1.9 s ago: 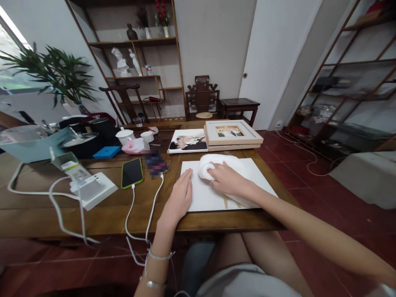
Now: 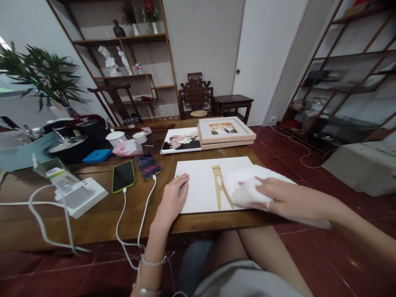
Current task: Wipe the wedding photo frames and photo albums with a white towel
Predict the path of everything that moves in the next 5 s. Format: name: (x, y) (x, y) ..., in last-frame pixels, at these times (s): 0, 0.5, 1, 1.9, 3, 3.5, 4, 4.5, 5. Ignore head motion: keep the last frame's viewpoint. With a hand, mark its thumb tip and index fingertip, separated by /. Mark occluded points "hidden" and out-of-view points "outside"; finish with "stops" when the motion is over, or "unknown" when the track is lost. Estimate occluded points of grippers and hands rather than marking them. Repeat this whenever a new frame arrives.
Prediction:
white towel: (263, 190) (244, 163) (269, 199) (269, 202) (252, 190) (228, 176) (225, 176) (229, 203) (212, 164)
right hand: (255, 199)/(260, 203) (235, 166)/(239, 168) (269, 214)/(271, 217) (271, 218)/(271, 219) (255, 201)/(251, 205) (229, 191)/(221, 193) (224, 183)/(220, 185) (233, 229)/(222, 231) (204, 173)/(202, 175)

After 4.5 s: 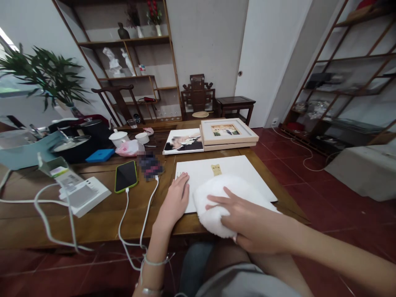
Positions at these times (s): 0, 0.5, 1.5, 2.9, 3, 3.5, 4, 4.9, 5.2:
white towel: (232, 205) (215, 165) (205, 187) (247, 163) (254, 172) (256, 175) (250, 173) stops
left hand: (189, 185)/(192, 177) (188, 184)/(192, 177) (180, 178)/(183, 165) (189, 185)/(193, 180) (189, 185)/(192, 179) (190, 185)/(192, 179) (190, 185)/(193, 180) (180, 188)/(173, 178) (180, 185)/(172, 177)
right hand: (236, 231)/(225, 233) (206, 174)/(205, 176) (201, 212)/(197, 210) (236, 163)/(240, 168) (241, 174)/(247, 178) (245, 176)/(250, 180) (249, 189)/(245, 191) (258, 189)/(256, 192) (256, 191)/(252, 194)

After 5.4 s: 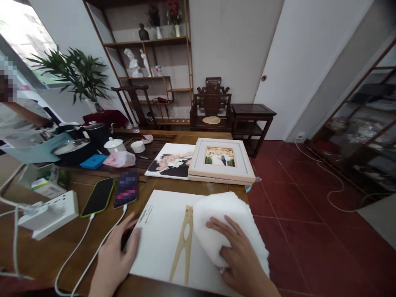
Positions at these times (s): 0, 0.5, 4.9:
dark photo panel with white back and gold stand: (189, 238) (189, 238) (133, 218)
white wedding couple portrait panel: (171, 160) (171, 160) (165, 152)
left hand: (138, 231)/(135, 215) (138, 232)/(135, 215) (108, 239)/(110, 229)
right hand: (225, 264)/(219, 266) (223, 257)/(224, 268) (161, 160)/(155, 152)

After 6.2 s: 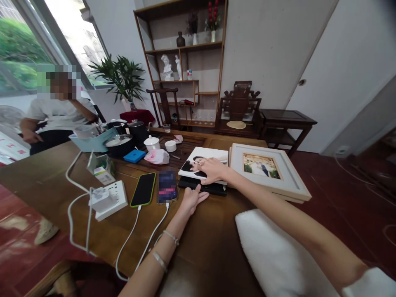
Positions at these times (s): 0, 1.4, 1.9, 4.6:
white towel: (278, 254) (278, 254) (278, 254) (310, 261)
light wooden frame with golden-toned wedding photo: (262, 167) (262, 167) (262, 167) (199, 249)
left hand: (200, 185)/(195, 188) (202, 175)/(204, 178) (203, 178)/(203, 182) (167, 248)/(163, 234)
right hand: (203, 182)/(193, 169) (203, 178)/(194, 167) (249, 163)/(247, 150) (367, 275)/(357, 267)

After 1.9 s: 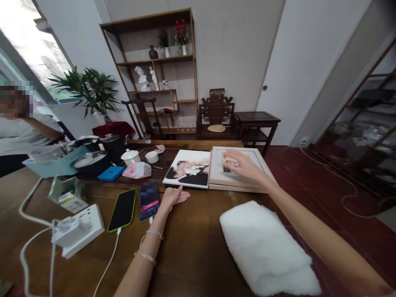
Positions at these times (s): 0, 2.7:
white towel: (266, 246) (287, 246)
light wooden frame with golden-toned wedding photo: (238, 166) (186, 263)
left hand: (186, 187)/(187, 191) (151, 271)/(147, 256)
right hand: (225, 165)/(222, 154) (323, 246)/(318, 241)

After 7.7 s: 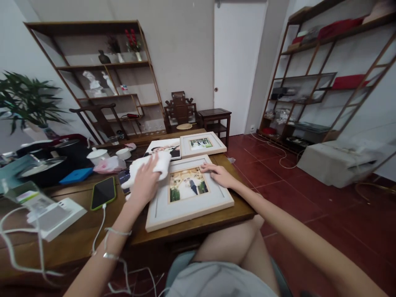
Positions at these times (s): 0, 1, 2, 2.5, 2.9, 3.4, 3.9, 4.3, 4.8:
white towel: (148, 170) (156, 178) (160, 167) (156, 206) (161, 165) (157, 207) (162, 165) (161, 204) (168, 168)
left hand: (152, 180)/(162, 169) (170, 186)/(172, 180) (171, 176)/(172, 172) (172, 225)/(175, 217) (172, 175)/(173, 170) (175, 225)/(177, 219) (181, 173)/(176, 171) (190, 215)/(180, 214) (178, 178)/(182, 172)

